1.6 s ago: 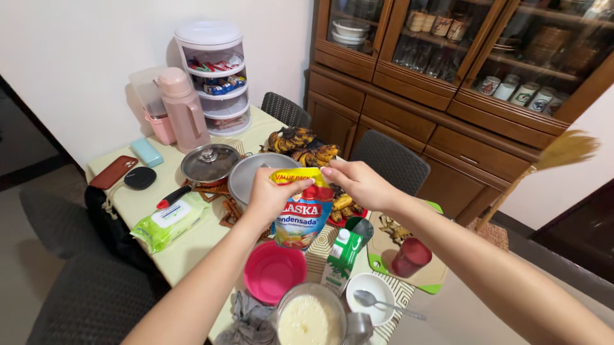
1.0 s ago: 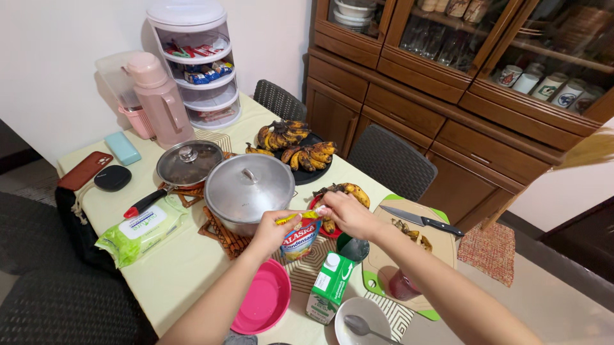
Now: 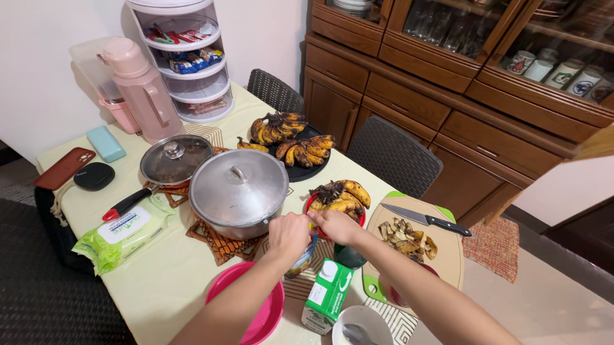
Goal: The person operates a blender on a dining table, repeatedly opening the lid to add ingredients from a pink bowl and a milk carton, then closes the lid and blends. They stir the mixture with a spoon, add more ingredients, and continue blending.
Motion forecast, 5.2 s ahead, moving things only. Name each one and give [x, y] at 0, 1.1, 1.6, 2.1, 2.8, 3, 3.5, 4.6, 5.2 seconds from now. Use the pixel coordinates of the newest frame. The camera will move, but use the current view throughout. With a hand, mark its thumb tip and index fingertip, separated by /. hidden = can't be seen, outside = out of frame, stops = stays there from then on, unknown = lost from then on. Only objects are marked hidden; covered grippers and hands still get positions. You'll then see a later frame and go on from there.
green and white milk carton: [326, 296] [321, 295] [338, 282] [366, 286] [390, 293] [390, 292] [376, 292] [343, 300] [344, 301]
small white carton cap: [329, 268] hidden hidden [407, 257] [464, 239] [435, 289] hidden hidden hidden
left hand: [308, 233]/[302, 233] [325, 305]/[313, 266] [344, 272]/[340, 237] [381, 289]/[380, 251] [404, 300]/[400, 261] [403, 298]/[395, 261] [391, 297]/[374, 253] [366, 301]/[371, 246] [365, 305]/[376, 251]
right hand: [311, 215]/[317, 228] [319, 255]/[340, 252] [359, 241]/[375, 228] [429, 273]/[406, 251] [474, 253]/[475, 241] [439, 292]/[437, 284] [405, 312]/[424, 266] [411, 325]/[419, 264] [405, 329]/[412, 268]

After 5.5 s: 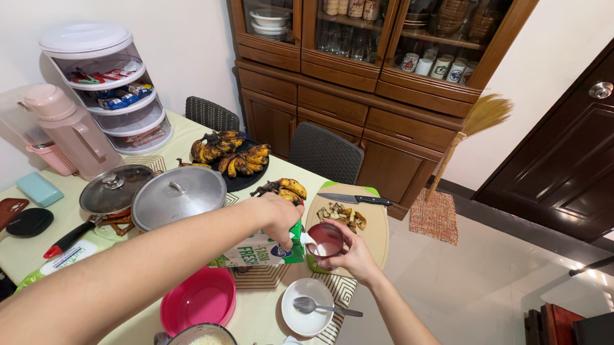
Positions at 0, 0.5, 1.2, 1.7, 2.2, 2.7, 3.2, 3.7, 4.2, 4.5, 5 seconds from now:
green and white milk carton: [261, 245] [271, 248] [272, 248] [273, 248] [266, 249] [252, 254] [254, 259] stops
dark red plastic cup: [325, 241] [336, 219] [334, 220] [337, 219] [333, 224] [258, 273] [214, 328] outside outside outside [201, 334]
left hand: [284, 251]/[294, 214] [292, 245]/[285, 208] [287, 239]/[274, 197] [270, 243]/[261, 219] [261, 249]/[255, 230] [257, 262]/[249, 225] [171, 278]/[161, 249] [154, 325]/[155, 298] [165, 297]/[190, 287] [182, 288]/[213, 276] [194, 288]/[220, 272]
right hand: [323, 266]/[325, 222] [334, 243]/[332, 199] [327, 233]/[337, 190] [338, 228]/[345, 188] [334, 239]/[339, 199] [276, 305]/[252, 242] outside/[188, 309] outside outside outside outside

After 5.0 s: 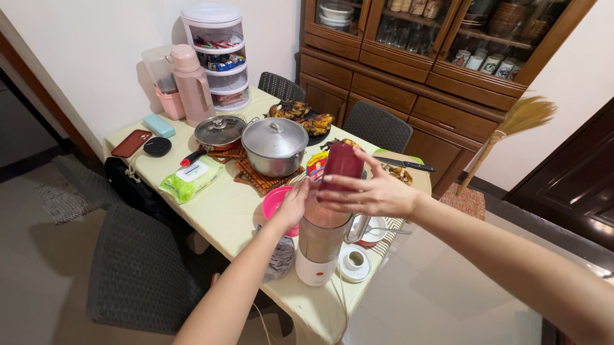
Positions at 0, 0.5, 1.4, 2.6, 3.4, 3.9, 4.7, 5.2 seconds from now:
dark red plastic cup: [342, 174] [335, 172] [341, 176] [384, 188] stops
white round blender lid: [353, 263] [353, 263] [353, 263] [353, 263] [353, 263] [353, 263] [355, 277] [361, 161]
left hand: [305, 181]/[317, 180] [307, 186]/[316, 181] [307, 174]/[318, 182] [322, 142]/[326, 152] [292, 169]/[295, 170] [292, 192]/[291, 190] [290, 180]/[281, 173] [369, 205]/[345, 131]
right hand: [352, 203]/[326, 204] [346, 203]/[320, 205] [351, 201]/[331, 165] [394, 206]/[393, 191] [386, 196]/[387, 197] [394, 129]/[393, 129] [358, 297]/[350, 264] [372, 174]/[381, 125]

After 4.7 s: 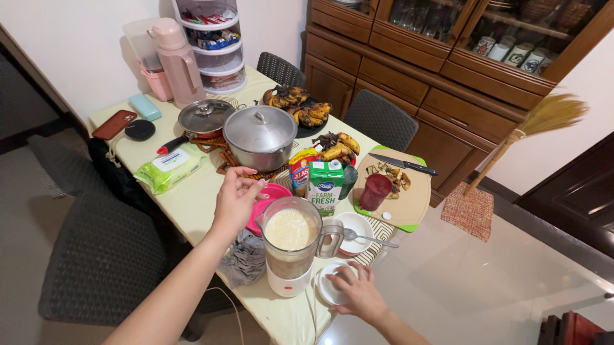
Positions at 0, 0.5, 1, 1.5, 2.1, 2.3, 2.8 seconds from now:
white round blender lid: [336, 285] [342, 169] [306, 217] [307, 219] [308, 216] [308, 217] [305, 222]
left hand: [261, 182]/[252, 173] [334, 229]/[313, 136] [305, 264]/[302, 185] [311, 268]/[290, 200] [307, 267]/[295, 184] [300, 263]/[300, 187] [324, 249]/[290, 205]
right hand: [334, 310]/[328, 274] [340, 193]/[362, 129] [357, 183]/[341, 166] [351, 193]/[333, 191] stops

